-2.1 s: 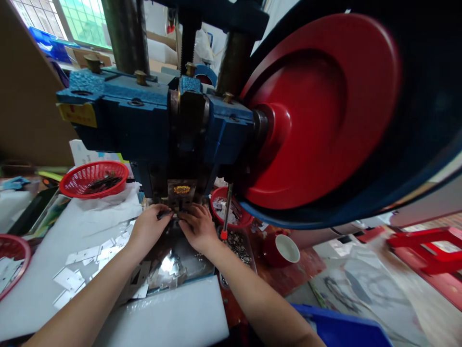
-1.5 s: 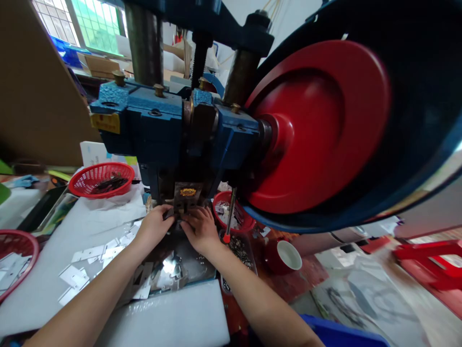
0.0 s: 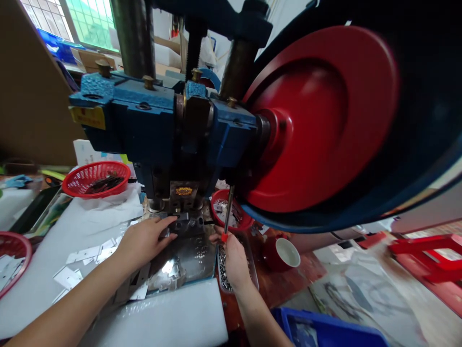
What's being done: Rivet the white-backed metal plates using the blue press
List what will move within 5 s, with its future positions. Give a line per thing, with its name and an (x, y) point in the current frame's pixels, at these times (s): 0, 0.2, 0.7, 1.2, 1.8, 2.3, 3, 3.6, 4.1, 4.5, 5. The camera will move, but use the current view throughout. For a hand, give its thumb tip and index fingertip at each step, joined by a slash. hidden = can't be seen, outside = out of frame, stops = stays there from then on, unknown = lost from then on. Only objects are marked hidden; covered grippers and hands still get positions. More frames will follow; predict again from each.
white-backed metal plate: (176, 223) (173, 226) (151, 241) (127, 256) (144, 256) (148, 259) (160, 258) (170, 243) (175, 228) (177, 218) (179, 220)
left hand: (172, 233)/(175, 217) (172, 234)/(175, 219) (158, 244)/(159, 231) (129, 258)/(131, 245) (145, 261)/(144, 248) (150, 264)/(150, 250) (148, 241)/(165, 244) (164, 246)/(167, 237) (174, 214)/(181, 209) (167, 220)/(170, 216) (166, 266)/(161, 270)
right hand: (229, 232)/(213, 232) (228, 232)/(212, 230) (229, 232)/(214, 231) (203, 218)/(199, 215) (214, 233)/(211, 225) (191, 238)/(189, 240) (168, 250)/(162, 237) (178, 242)/(174, 238) (184, 215)/(182, 207) (192, 219)/(189, 216) (201, 237)/(197, 234)

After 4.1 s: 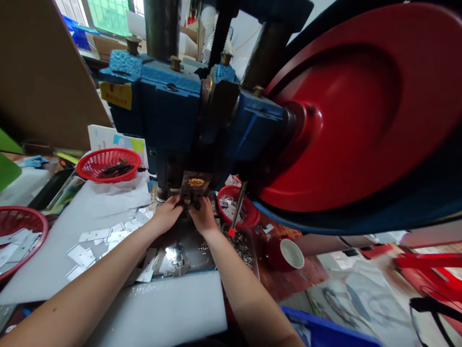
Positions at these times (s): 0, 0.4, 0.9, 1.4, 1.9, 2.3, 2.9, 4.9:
white-backed metal plate: (182, 218) (185, 209) (187, 211) (187, 211) (181, 209) (185, 209) (184, 208) hidden
left hand: (182, 205)/(188, 200) (176, 209)/(178, 206) (172, 253)/(167, 257) (170, 243)/(173, 241) (170, 215)/(170, 213) (180, 204)/(180, 203) (180, 204)/(181, 203) (145, 226)/(142, 222)
right hand: (191, 207)/(190, 199) (199, 211)/(197, 208) (207, 230)/(203, 227) (201, 217)/(197, 218) (184, 215)/(183, 210) (192, 215)/(189, 204) (188, 215)/(186, 209) unknown

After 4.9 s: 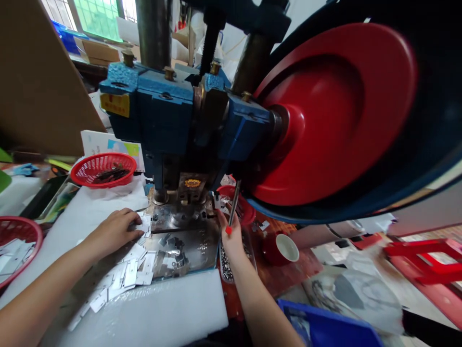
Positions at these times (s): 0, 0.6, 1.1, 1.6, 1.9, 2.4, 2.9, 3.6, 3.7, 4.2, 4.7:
black smartphone: (45, 198) (45, 198) (51, 184) (18, 168) (90, 250) (119, 267) (120, 265) (100, 257) (93, 254) (57, 239) (61, 239)
left hand: (143, 230)/(140, 226) (106, 213)/(108, 205) (68, 186)/(58, 184) (18, 153)/(9, 153) (56, 274)/(94, 211) (78, 289)/(90, 251) (107, 297)/(116, 250) (97, 273)/(95, 241) (70, 257)/(89, 238) (22, 241)/(61, 228) (50, 244)/(56, 228)

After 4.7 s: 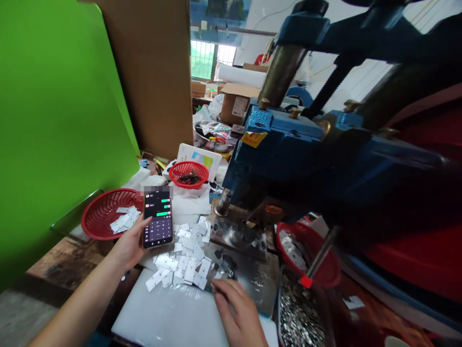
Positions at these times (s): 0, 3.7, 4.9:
red plastic basket of metal plates: (308, 254) (248, 283) hidden
left hand: (155, 218)/(157, 208) (150, 241)/(147, 211) (150, 214)/(154, 203)
right hand: (216, 293)/(208, 283) (282, 295)/(274, 275) unknown

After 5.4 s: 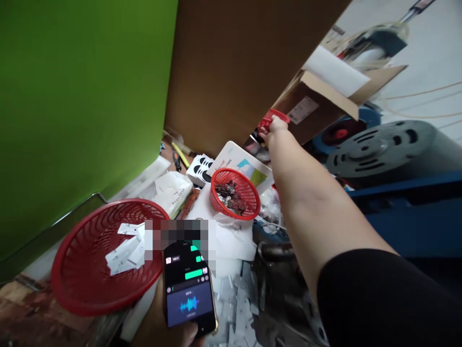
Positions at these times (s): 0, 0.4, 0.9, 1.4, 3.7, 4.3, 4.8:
black smartphone: (188, 284) (186, 282) (195, 298) (202, 305) (195, 282) (194, 279) (197, 292)
red plastic basket of metal plates: (274, 121) (284, 123) stops
left hand: (200, 314)/(181, 262) (203, 332)/(178, 259) outside/(191, 267) outside/(188, 270) (202, 330)/(187, 268) (197, 325)/(188, 265) (207, 341)/(188, 268)
right hand: (282, 127)/(268, 124) (288, 136)/(284, 131) outside/(240, 322) (226, 312)/(214, 290) outside unknown

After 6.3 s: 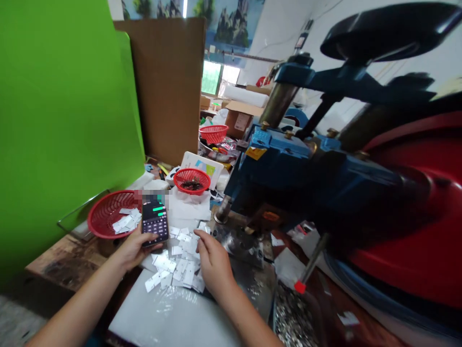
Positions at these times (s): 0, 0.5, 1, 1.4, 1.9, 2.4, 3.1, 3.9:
black smartphone: (154, 219) (147, 222) (146, 222) (145, 222) (150, 221) (151, 219) (153, 223) (152, 223)
right hand: (200, 242)/(193, 232) (258, 284)/(250, 277) (255, 278)/(250, 276) (252, 287)/(249, 288) (246, 236)/(243, 231) (255, 248)/(248, 246) (179, 233)/(172, 224) (168, 226)/(162, 216)

